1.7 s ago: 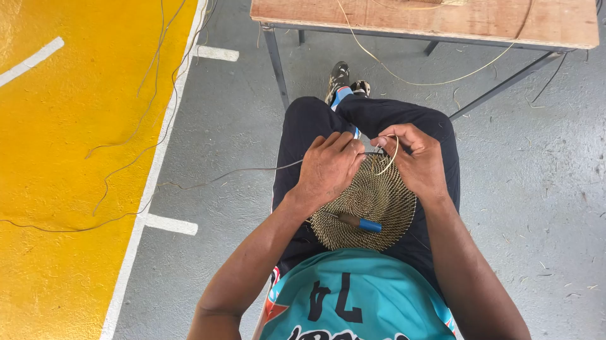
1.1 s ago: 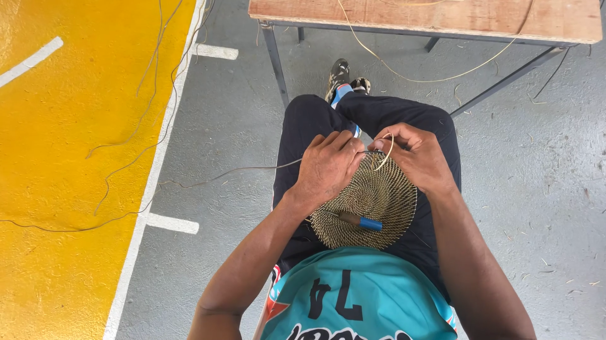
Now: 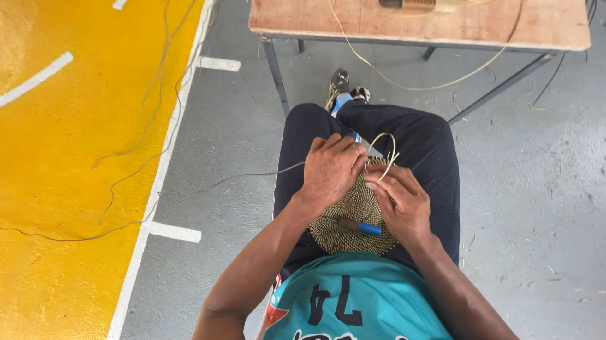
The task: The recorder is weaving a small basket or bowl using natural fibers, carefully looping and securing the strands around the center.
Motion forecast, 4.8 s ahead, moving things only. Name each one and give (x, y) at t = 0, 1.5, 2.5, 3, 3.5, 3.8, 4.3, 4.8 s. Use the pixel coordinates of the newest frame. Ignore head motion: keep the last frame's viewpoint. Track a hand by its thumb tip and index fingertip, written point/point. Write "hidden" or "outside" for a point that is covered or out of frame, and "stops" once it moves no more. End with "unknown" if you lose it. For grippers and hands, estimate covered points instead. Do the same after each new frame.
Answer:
pale weaving fiber strand: (389, 135) (373, 102) (397, 155) (405, 151) (404, 145) (401, 134) (406, 131) (401, 109)
left hand: (364, 157)/(359, 157) (359, 158)/(370, 143) (353, 156)/(353, 150) (354, 159)/(360, 145) (353, 160)/(362, 147) (358, 156)/(363, 148) (369, 156)/(366, 153) (366, 156)/(364, 154)
right hand: (368, 184)/(367, 175) (371, 165)/(367, 160) (409, 129)/(406, 114) (372, 144)/(372, 139) (376, 147)/(372, 148) (379, 160)/(378, 152) (381, 165)/(381, 156) (379, 151)/(382, 146)

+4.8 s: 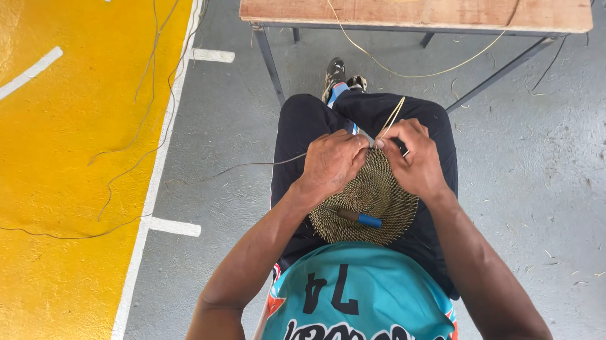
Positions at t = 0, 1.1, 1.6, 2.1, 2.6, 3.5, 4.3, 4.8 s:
pale weaving fiber strand: (401, 102) (372, 125) (426, 165) (402, 140) (401, 146) (386, 102) (365, 129) (387, 182)
left hand: (364, 150)/(363, 148) (363, 157)/(377, 141) (362, 152)/(369, 132) (352, 152)/(365, 126) (352, 153)/(365, 127) (360, 152)/(365, 141) (359, 154)/(369, 141) (362, 145)/(370, 132)
right hand: (377, 145)/(381, 139) (390, 153)/(390, 149) (449, 157)/(464, 150) (378, 133)/(379, 129) (376, 140)/(373, 137) (370, 137)/(370, 134) (377, 167)/(370, 160) (418, 213)/(422, 209)

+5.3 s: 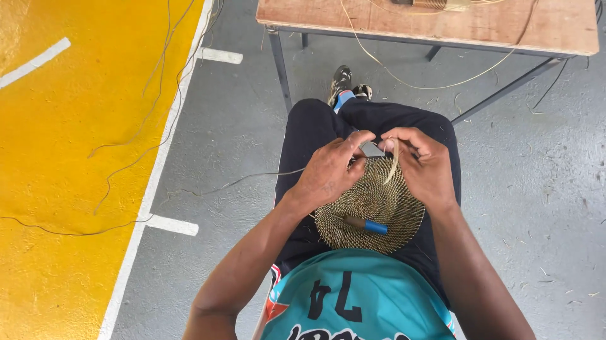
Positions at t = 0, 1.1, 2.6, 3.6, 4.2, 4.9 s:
round woven basket: (369, 205) (370, 205) (367, 205) (365, 205) (366, 205) (358, 196)
blue-handled awl: (365, 224) (365, 224) (365, 224) (382, 203) (383, 200) (369, 211)
pale weaving fiber strand: (395, 154) (405, 154) (417, 151) (423, 133) (423, 133) (397, 118)
long dark fiber strand: (241, 178) (244, 175) (243, 173) (242, 169) (241, 163) (235, 146)
left hand: (361, 160)/(369, 133) (364, 164)/(377, 138) (365, 163)/(365, 158) (370, 163)/(360, 157) (372, 163)/(362, 158) (363, 151)/(361, 141)
right hand: (388, 144)/(385, 136) (383, 148)/(381, 144) (414, 139)/(430, 120) (385, 191)/(380, 177) (394, 186)/(376, 171) (369, 224)/(371, 202)

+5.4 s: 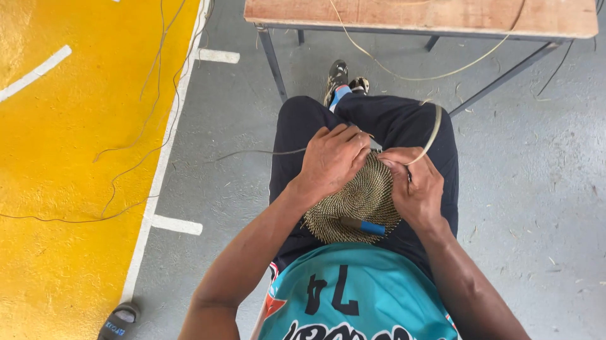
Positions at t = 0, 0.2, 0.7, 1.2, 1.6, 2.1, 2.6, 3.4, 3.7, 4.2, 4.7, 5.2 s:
pale weaving fiber strand: (437, 118) (457, 129) (391, 146) (411, 151) (408, 151) (401, 149) (410, 141) (416, 132) (395, 106) (389, 107) (393, 126) (370, 193)
left hand: (367, 152)/(362, 148) (365, 151)/(360, 146) (366, 154)/(367, 139) (368, 156)/(368, 143) (368, 156)/(369, 142) (371, 157)/(371, 144) (371, 159)/(368, 153) (372, 154)/(370, 151) (368, 158)/(386, 145) (372, 156)/(385, 145) (373, 156)/(369, 148) (374, 152)/(365, 155)
right hand: (387, 159)/(386, 154) (431, 137)/(434, 144) (391, 133)/(389, 126) (384, 144)/(383, 137) (380, 142)/(376, 143) (379, 148)/(377, 151) (385, 146)/(381, 150) (393, 160)/(395, 157) (385, 131)/(387, 128) (379, 161)/(382, 157) (376, 171)/(400, 154) (365, 240)/(372, 235)

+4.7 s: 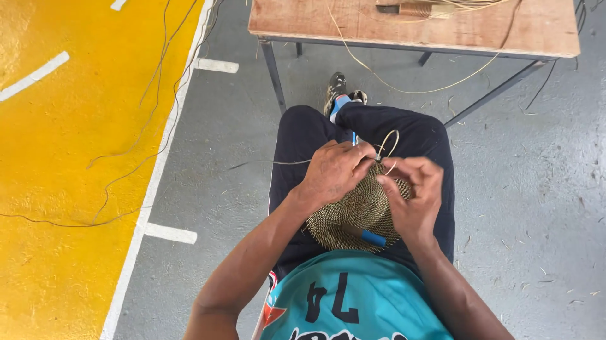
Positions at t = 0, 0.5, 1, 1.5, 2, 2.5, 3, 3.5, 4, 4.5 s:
pale weaving fiber strand: (395, 134) (374, 197) (392, 161) (403, 155) (399, 156) (395, 128) (386, 127) (376, 124) (370, 144) (388, 184)
left hand: (372, 163)/(369, 155) (373, 159)/(365, 162) (366, 160)/(370, 154) (367, 159)/(367, 148) (370, 159)/(370, 154) (370, 160)/(369, 154) (369, 159)/(380, 133) (369, 160)/(377, 150) (369, 158)/(376, 148) (368, 154)/(365, 152)
right hand: (376, 178)/(399, 161) (367, 245)/(374, 240) (388, 146)/(387, 135) (386, 147)/(388, 141) (379, 148)/(372, 147) (383, 151)/(384, 146) (378, 141)/(376, 141) (372, 168)/(376, 160) (388, 172)/(387, 168) (419, 195)/(426, 192)

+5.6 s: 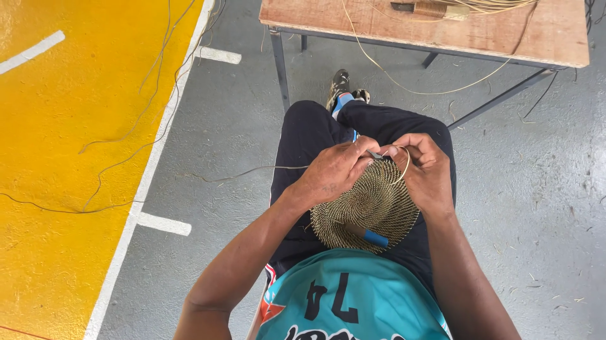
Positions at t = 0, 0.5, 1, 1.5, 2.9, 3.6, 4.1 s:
pale weaving fiber strand: (408, 159) (396, 159) (400, 150) (375, 193) (393, 162) (400, 174) (400, 174)
long dark fiber strand: (246, 171) (247, 171) (245, 177) (248, 170) (246, 175) (249, 193) (248, 185)
left hand: (371, 161)/(372, 148) (370, 163)/(373, 155) (365, 163)/(374, 154) (365, 160)/(358, 158) (367, 165)/(371, 151) (380, 177)/(356, 169) (386, 178)/(365, 176)
right hand: (390, 149)/(394, 144) (383, 153)/(378, 148) (373, 166)/(376, 160) (371, 241)/(372, 236) (381, 157)/(373, 156) (395, 179)/(393, 167) (395, 180)/(393, 169)

